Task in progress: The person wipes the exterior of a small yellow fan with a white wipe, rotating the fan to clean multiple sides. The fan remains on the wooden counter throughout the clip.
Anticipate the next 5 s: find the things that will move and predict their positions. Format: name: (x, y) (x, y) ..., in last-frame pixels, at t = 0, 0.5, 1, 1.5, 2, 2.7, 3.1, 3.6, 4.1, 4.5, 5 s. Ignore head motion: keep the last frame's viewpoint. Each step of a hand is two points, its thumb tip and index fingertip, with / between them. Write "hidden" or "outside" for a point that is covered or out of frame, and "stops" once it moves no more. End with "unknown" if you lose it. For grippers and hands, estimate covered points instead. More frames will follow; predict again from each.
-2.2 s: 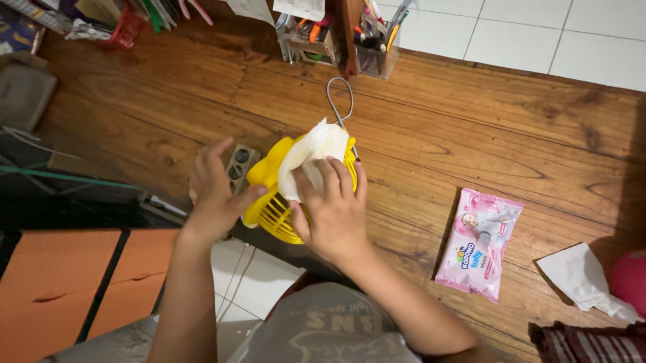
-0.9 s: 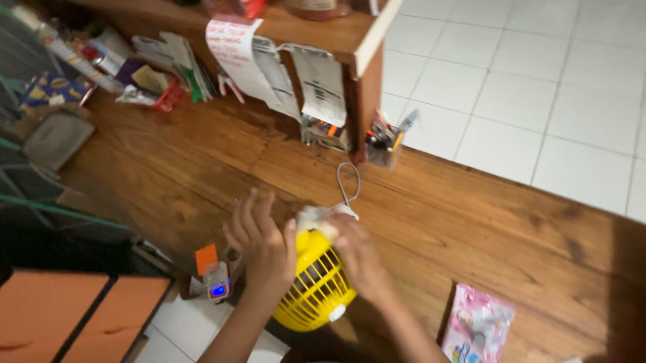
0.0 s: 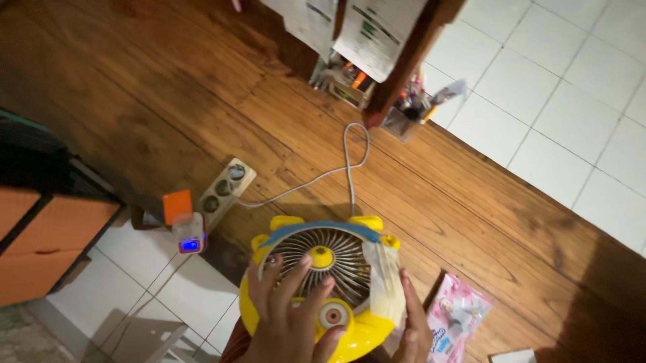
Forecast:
small yellow fan: (321, 284) (322, 297) (335, 296) (346, 270) (364, 287) (330, 265) (282, 241) (275, 232) (280, 241) (284, 243) (276, 241)
white wet wipe: (385, 282) (394, 295) (373, 295) (403, 245) (404, 226) (364, 197) (375, 203) (350, 226) (359, 234) (364, 230) (358, 222)
left hand: (342, 328)/(327, 281) (322, 331)/(303, 287) (314, 286)/(288, 237) (337, 219)/(326, 178) (344, 286)/(332, 214) (298, 285)/(297, 221) (226, 228)/(224, 187) (223, 204)/(225, 175) (230, 215)/(233, 181) (238, 215)/(244, 184) (231, 212)/(241, 184)
right hand: (412, 323)/(398, 286) outside/(396, 298) outside/(365, 300) (355, 287)/(389, 245) (400, 243)/(390, 213) (358, 208)/(355, 202) (363, 218)/(368, 214) (333, 248)/(322, 238) (350, 251)/(342, 234) (353, 254)/(348, 240) (340, 248)/(343, 229)

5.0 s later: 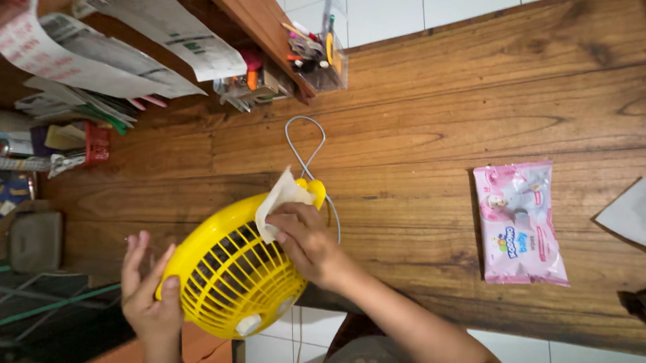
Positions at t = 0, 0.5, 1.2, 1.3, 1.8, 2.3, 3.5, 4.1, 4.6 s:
small yellow fan: (238, 264) (239, 261) (235, 260) (235, 259) (231, 258) (235, 256) (236, 241) stops
white wet wipe: (282, 202) (307, 211) (361, 193) (359, 183) (307, 222) (315, 228) (378, 209) (318, 235) (313, 252)
left hand: (173, 270)/(171, 245) (165, 275)/(163, 249) (154, 278)/(157, 256) (153, 280)/(156, 255) (153, 285)/(156, 257) (156, 275)/(157, 252) (159, 253)/(158, 233) (164, 242)/(164, 225) (163, 241)/(164, 225)
right hand: (282, 233)/(273, 217) (307, 220)/(303, 230) (374, 200)/(366, 189) (363, 206)/(360, 197) (315, 238)/(307, 231) (325, 256)/(317, 246) (383, 216)/(379, 213) (310, 261)/(306, 239) (320, 265)/(308, 245)

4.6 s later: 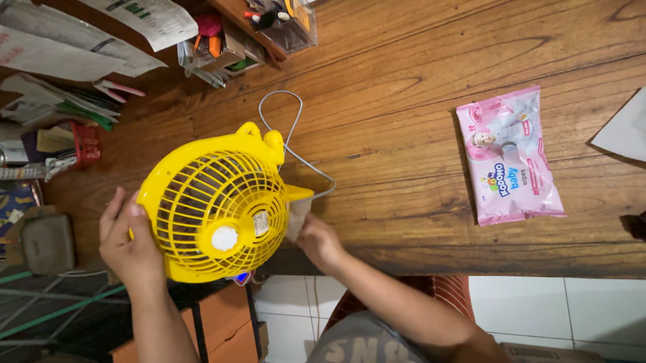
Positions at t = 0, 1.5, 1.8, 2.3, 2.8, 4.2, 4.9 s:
small yellow fan: (214, 208) (210, 204) (212, 203) (217, 205) (220, 198) (217, 184) (229, 182)
white wet wipe: (298, 218) (329, 206) (300, 188) (296, 185) (338, 201) (297, 214) (302, 212)
left hand: (137, 207)/(138, 192) (126, 214)/(133, 199) (128, 219)/(134, 202) (134, 212)/(138, 192) (144, 196)/(144, 180) (139, 167)/(158, 180) (153, 166)/(152, 158)
right hand: (305, 230)/(293, 211) (339, 206)/(330, 199) (308, 190)/(293, 192) (317, 199)/(297, 193) (352, 187)/(340, 187) (274, 240)/(277, 229) (302, 233)/(297, 225)

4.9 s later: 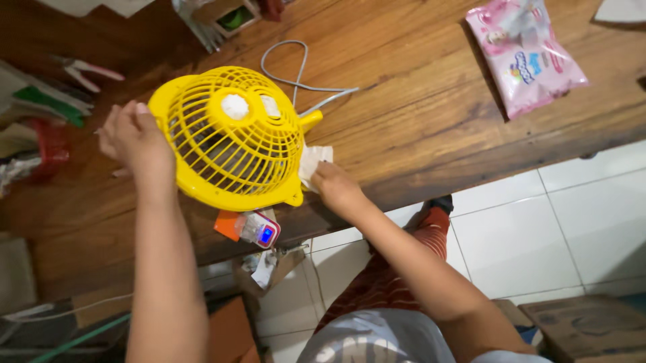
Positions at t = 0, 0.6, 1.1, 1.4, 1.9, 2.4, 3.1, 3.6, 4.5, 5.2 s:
small yellow fan: (230, 138) (235, 144) (235, 139) (242, 137) (243, 136) (242, 142) (237, 136) (254, 131) (244, 124) (251, 128)
white wet wipe: (315, 163) (323, 192) (309, 188) (313, 188) (334, 181) (329, 151) (304, 170) (279, 203) (243, 186) (313, 161)
left hand: (143, 113)/(140, 109) (151, 113)/(152, 107) (153, 106)/(153, 101) (158, 105)/(154, 96) (160, 105)/(162, 99) (157, 107)/(161, 99) (153, 104)/(158, 98) (168, 96)/(169, 90) (141, 81)/(164, 77) (178, 91)/(171, 82)
right hand: (318, 187)/(311, 179) (324, 193)/(328, 187) (316, 192)/(311, 182) (312, 186)/(315, 179) (340, 178)/(342, 169) (336, 150)/(337, 146) (307, 176)/(308, 157) (280, 217)/(273, 202) (258, 201)/(245, 191) (310, 156)/(308, 152)

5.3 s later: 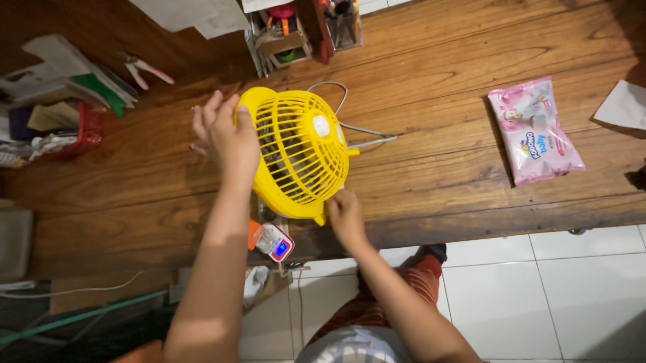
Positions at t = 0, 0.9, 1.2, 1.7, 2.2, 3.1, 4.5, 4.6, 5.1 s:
small yellow fan: (295, 153) (293, 152) (294, 154) (303, 152) (298, 151) (295, 155) (281, 147) (284, 147) (291, 139)
white wet wipe: (339, 190) (327, 205) (323, 212) (325, 202) (311, 190) (280, 170) (343, 207) (323, 221) (360, 160)
right hand: (329, 199)/(328, 197) (337, 202)/(336, 199) (329, 206)/(330, 205) (324, 211)/(324, 203) (306, 206)/(302, 198) (276, 191)/(270, 183) (356, 203)/(349, 195) (336, 216)/(331, 212) (366, 165)/(354, 165)

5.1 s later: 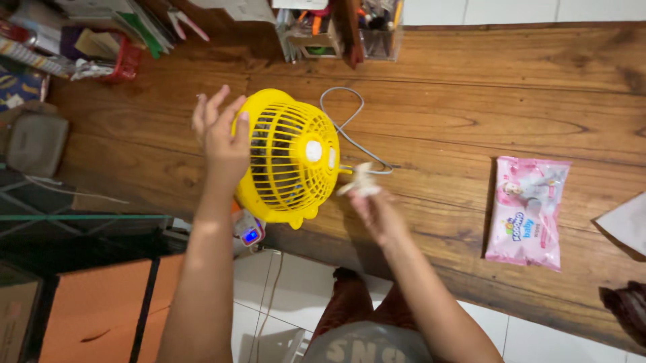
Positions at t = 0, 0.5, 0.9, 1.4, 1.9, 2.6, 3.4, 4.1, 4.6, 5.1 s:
small yellow fan: (285, 158) (287, 157) (284, 153) (283, 153) (289, 144) (289, 132) stops
white wet wipe: (361, 183) (353, 164) (342, 177) (328, 121) (362, 123) (336, 147) (322, 118) (350, 97) (374, 78) (336, 136)
left hand: (244, 119)/(242, 102) (246, 119)/(245, 101) (241, 118)/(241, 100) (239, 120)/(238, 103) (244, 115)/(243, 97) (242, 105)/(243, 88) (244, 110)/(243, 93) (237, 104)/(245, 95) (244, 106)/(251, 94) (237, 101)/(251, 98)
right hand: (365, 190)/(354, 186) (363, 170)/(364, 162) (343, 185)/(344, 180) (333, 146)/(332, 140) (378, 136)/(373, 126) (339, 155)/(336, 144) (328, 133)/(325, 131) (324, 134)/(316, 105) (378, 87)/(374, 78) (337, 143)/(328, 142)

